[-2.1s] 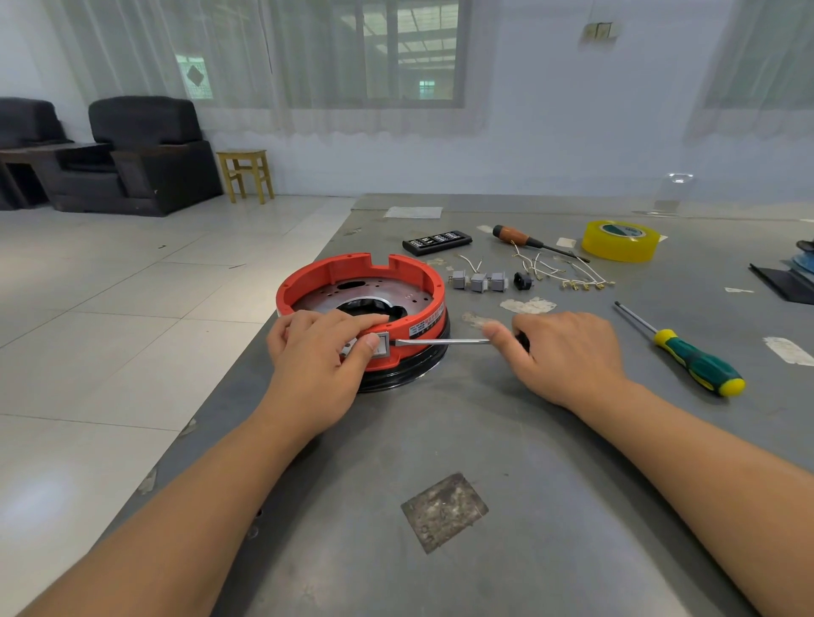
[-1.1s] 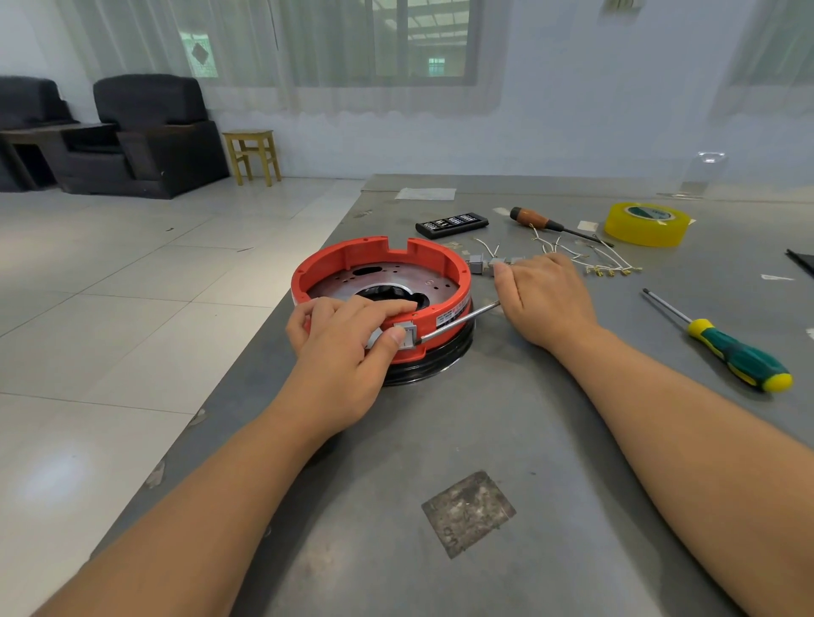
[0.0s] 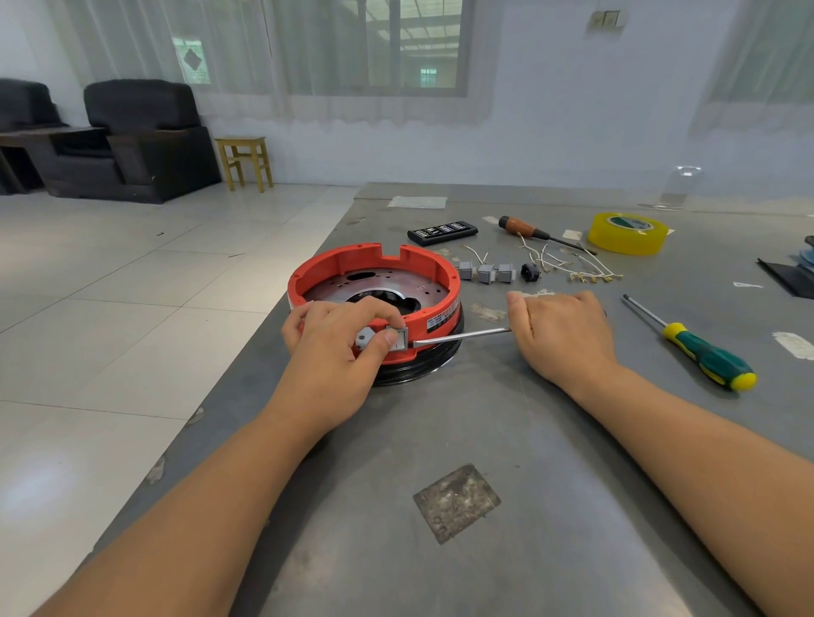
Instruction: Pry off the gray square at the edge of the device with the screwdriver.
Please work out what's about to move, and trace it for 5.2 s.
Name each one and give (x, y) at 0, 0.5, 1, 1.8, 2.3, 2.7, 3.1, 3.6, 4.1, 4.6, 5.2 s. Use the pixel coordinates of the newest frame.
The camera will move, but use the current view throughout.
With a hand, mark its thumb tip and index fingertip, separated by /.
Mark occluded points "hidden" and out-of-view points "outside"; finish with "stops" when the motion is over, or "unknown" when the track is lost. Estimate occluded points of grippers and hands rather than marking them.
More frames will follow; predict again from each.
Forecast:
round metal device with red ring: (375, 310) (375, 312) (378, 311) (380, 311) (380, 309) (378, 309) (375, 307) (376, 307) (363, 295) stops
teal and black screwdriver: (519, 329) (501, 312) (493, 312) (568, 313) (573, 339) (591, 349) stops
small gray square piece: (399, 338) (399, 338) (399, 338) (399, 338) (399, 338) (399, 338) (404, 343) (482, 308) (461, 258) (456, 262) (451, 268)
left hand: (387, 326)/(401, 315) (386, 322)/(409, 315) (388, 327)/(407, 325) (389, 325)/(401, 321) (389, 325)/(400, 319) (394, 327)/(388, 308) (407, 340)/(386, 306) (407, 338)/(401, 309) (404, 327)/(390, 306) (400, 330)/(390, 312) (409, 331)/(387, 310)
right hand: (515, 294)/(535, 333) (497, 275)/(510, 312) (486, 276)/(498, 308) (561, 312)/(582, 324) (569, 330)/(578, 342) (420, 370)/(427, 312) (404, 349)/(400, 322) (468, 309)/(473, 296) (455, 260)/(461, 244) (433, 269)/(443, 261) (507, 300)/(514, 306)

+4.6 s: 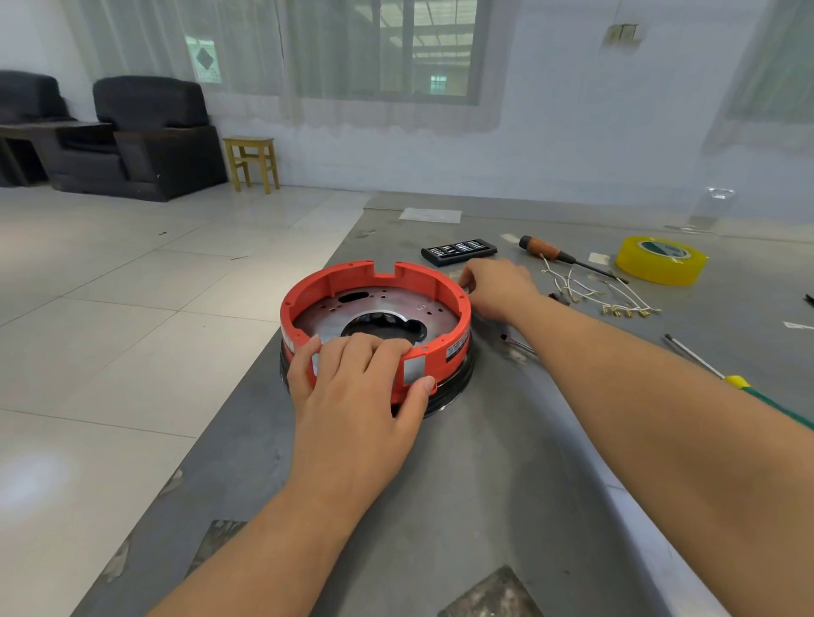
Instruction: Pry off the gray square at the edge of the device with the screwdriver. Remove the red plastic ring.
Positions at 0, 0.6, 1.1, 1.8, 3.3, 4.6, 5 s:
round metal device with red ring: (376, 331) (378, 334) (384, 343) (417, 336) (457, 268) (403, 276) (423, 280)
teal and black screwdriver: (519, 347) (519, 347) (621, 391) (659, 379) (648, 389) stops
yellow and green screwdriver: (747, 388) (747, 388) (747, 388) (747, 388) (747, 388) (747, 388) (729, 378)
small gray square piece: (495, 296) (508, 307) stops
left hand: (420, 379)/(407, 354) (430, 380)/(404, 351) (427, 410)/(401, 362) (442, 407)/(409, 348) (455, 397)/(436, 352) (412, 379)/(378, 342) (417, 380)/(380, 347)
right hand: (451, 295)/(462, 286) (542, 342)/(546, 346) (648, 414)/(628, 394) (657, 398)/(644, 360) (506, 352)/(521, 334) (509, 358)/(498, 370) (683, 363)/(668, 356)

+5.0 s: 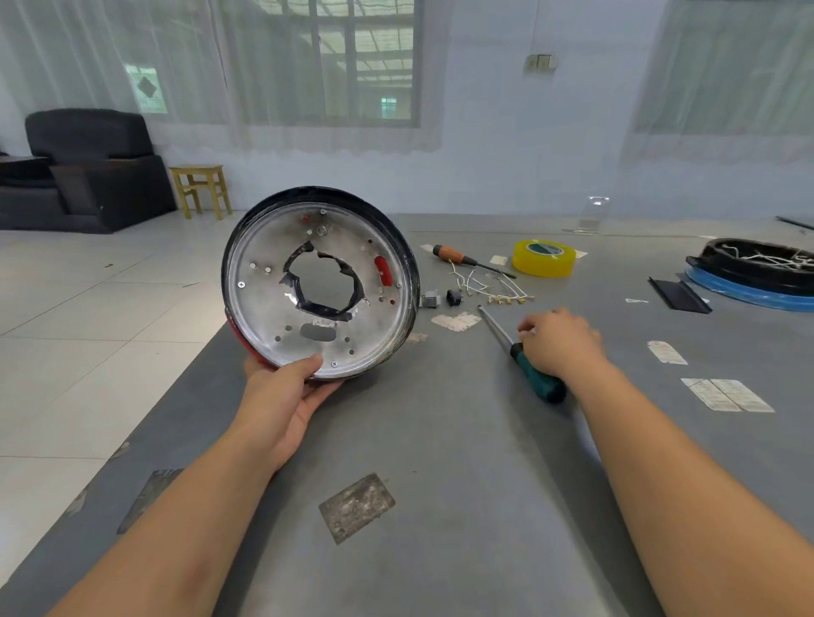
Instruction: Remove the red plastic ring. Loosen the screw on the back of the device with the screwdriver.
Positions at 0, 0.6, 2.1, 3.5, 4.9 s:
round metal device with red ring: (320, 284) (328, 286) (297, 273) (317, 279) (289, 273)
yellow and green screwdriver: (563, 345) (550, 331) (376, 375) (355, 383) (341, 354)
small metal screw: (332, 363) (332, 363) (332, 363) (278, 357) (262, 361)
left hand: (320, 360)/(291, 338) (323, 359)/(293, 339) (286, 341)/(266, 324) (282, 331)/(257, 315) (268, 337)/(242, 324)
right hand: (526, 331)/(522, 329) (524, 328)/(553, 339) (380, 381)/(380, 374) (365, 379)/(355, 360) (364, 357)/(368, 326)

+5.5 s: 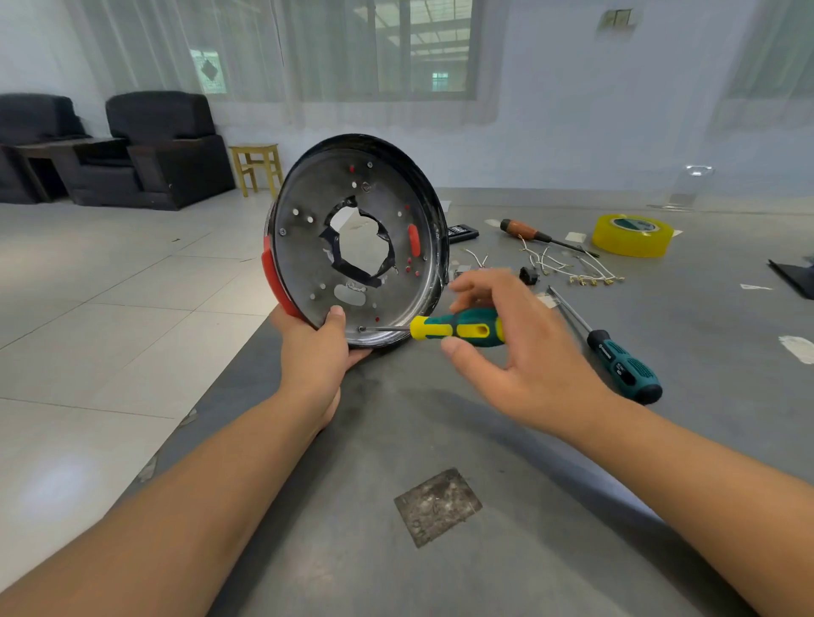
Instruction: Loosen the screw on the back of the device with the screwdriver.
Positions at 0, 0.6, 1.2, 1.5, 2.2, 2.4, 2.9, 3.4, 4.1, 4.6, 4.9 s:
yellow and green screwdriver: (440, 327) (448, 325) (449, 318) (441, 327) (450, 323) (448, 321) (449, 321) (447, 321) (468, 313) (472, 348) (457, 382)
small metal screw: (360, 329) (358, 328) (360, 327) (361, 329) (360, 328) (362, 328) (362, 329) (361, 328) (367, 324) (375, 326) (378, 327)
right hand: (450, 336)/(454, 291) (476, 309)/(475, 280) (487, 288)/(471, 297) (470, 338)/(466, 295) (486, 304)/(479, 275) (479, 306)/(474, 266) (476, 317)/(477, 275) (468, 328)/(466, 282) (507, 321)/(494, 300) (511, 338)/(497, 326) (486, 391)/(472, 369)

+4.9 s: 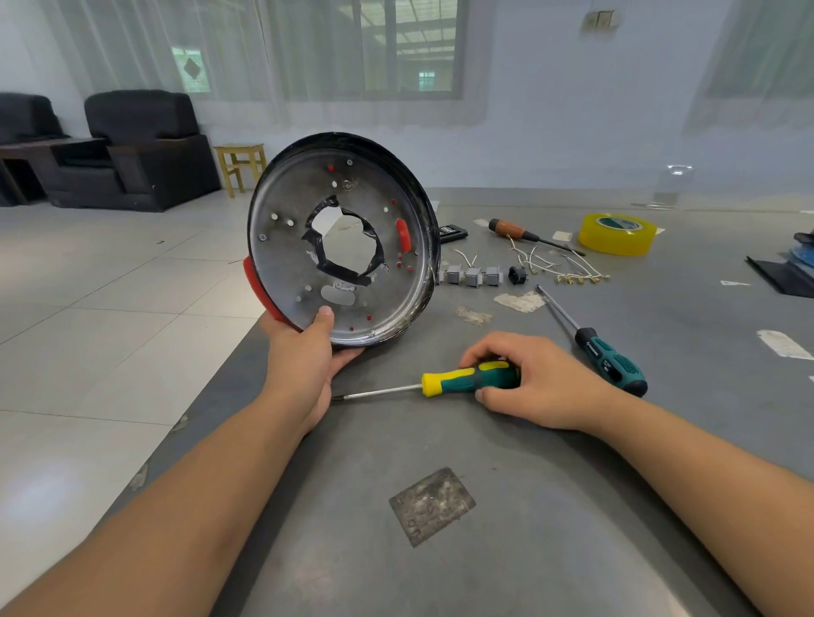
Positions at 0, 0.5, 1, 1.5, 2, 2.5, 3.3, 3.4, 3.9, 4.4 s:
round metal device with red ring: (342, 239) (353, 238) (357, 244) (366, 245) (366, 248) (365, 247) (374, 245) (379, 245) (384, 213) (340, 230)
small metal screw: (367, 329) (371, 330) (453, 314) (521, 301) (580, 289) hidden hidden hidden hidden hidden
left hand: (326, 311)/(299, 297) (332, 311)/(303, 297) (331, 310)/(306, 299) (337, 307)/(311, 293) (336, 308)/(307, 289) (336, 308)/(311, 292) (333, 301)/(321, 287) (328, 296)/(326, 286) (329, 276)/(343, 281) (334, 316)/(337, 297)
right hand: (478, 391)/(463, 369) (373, 323)/(384, 329) (381, 333)/(393, 334) (467, 289)/(461, 292) (589, 290)/(581, 291) (558, 293)/(555, 276) (471, 260)/(478, 257) (464, 260)/(466, 266) (436, 290)/(427, 278) (408, 292)/(409, 314)

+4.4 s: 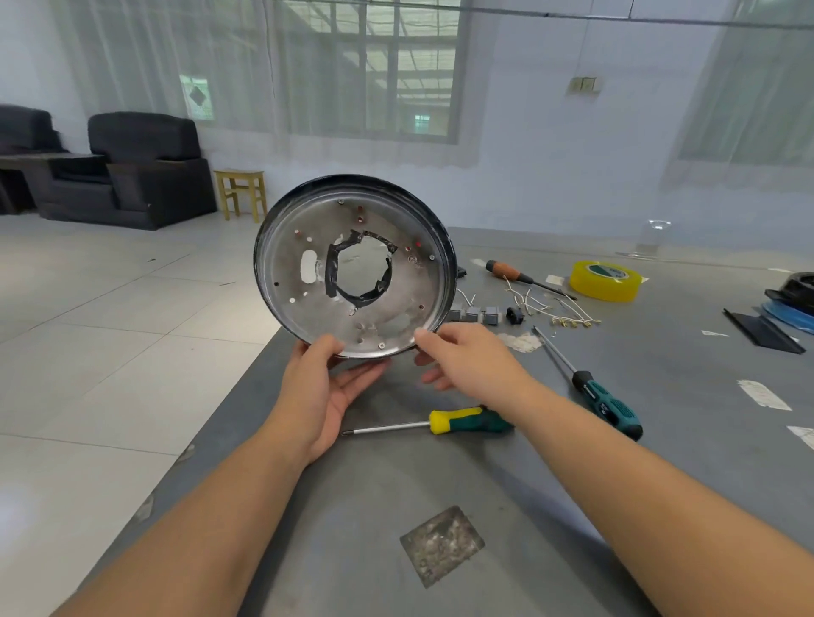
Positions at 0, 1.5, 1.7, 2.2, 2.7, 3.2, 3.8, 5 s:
round metal device with red ring: (356, 267) (327, 275) (330, 276) (340, 274) (348, 278) (344, 278) (336, 279) (346, 284)
yellow and green screwdriver: (449, 421) (441, 392) (440, 393) (433, 396) (430, 398) (434, 384) (438, 363) (433, 371)
left hand: (345, 349)/(347, 330) (317, 352)/(299, 333) (318, 354)/(298, 334) (320, 349)/(295, 328) (323, 349)/(300, 329) (323, 349)/(297, 334) stops
right hand: (419, 329)/(418, 350) (444, 394)/(442, 395) (442, 395)/(441, 393) (434, 392)/(440, 412) (428, 383)/(430, 417) (438, 395)/(429, 370) (474, 332)/(465, 366) (461, 386)/(450, 328)

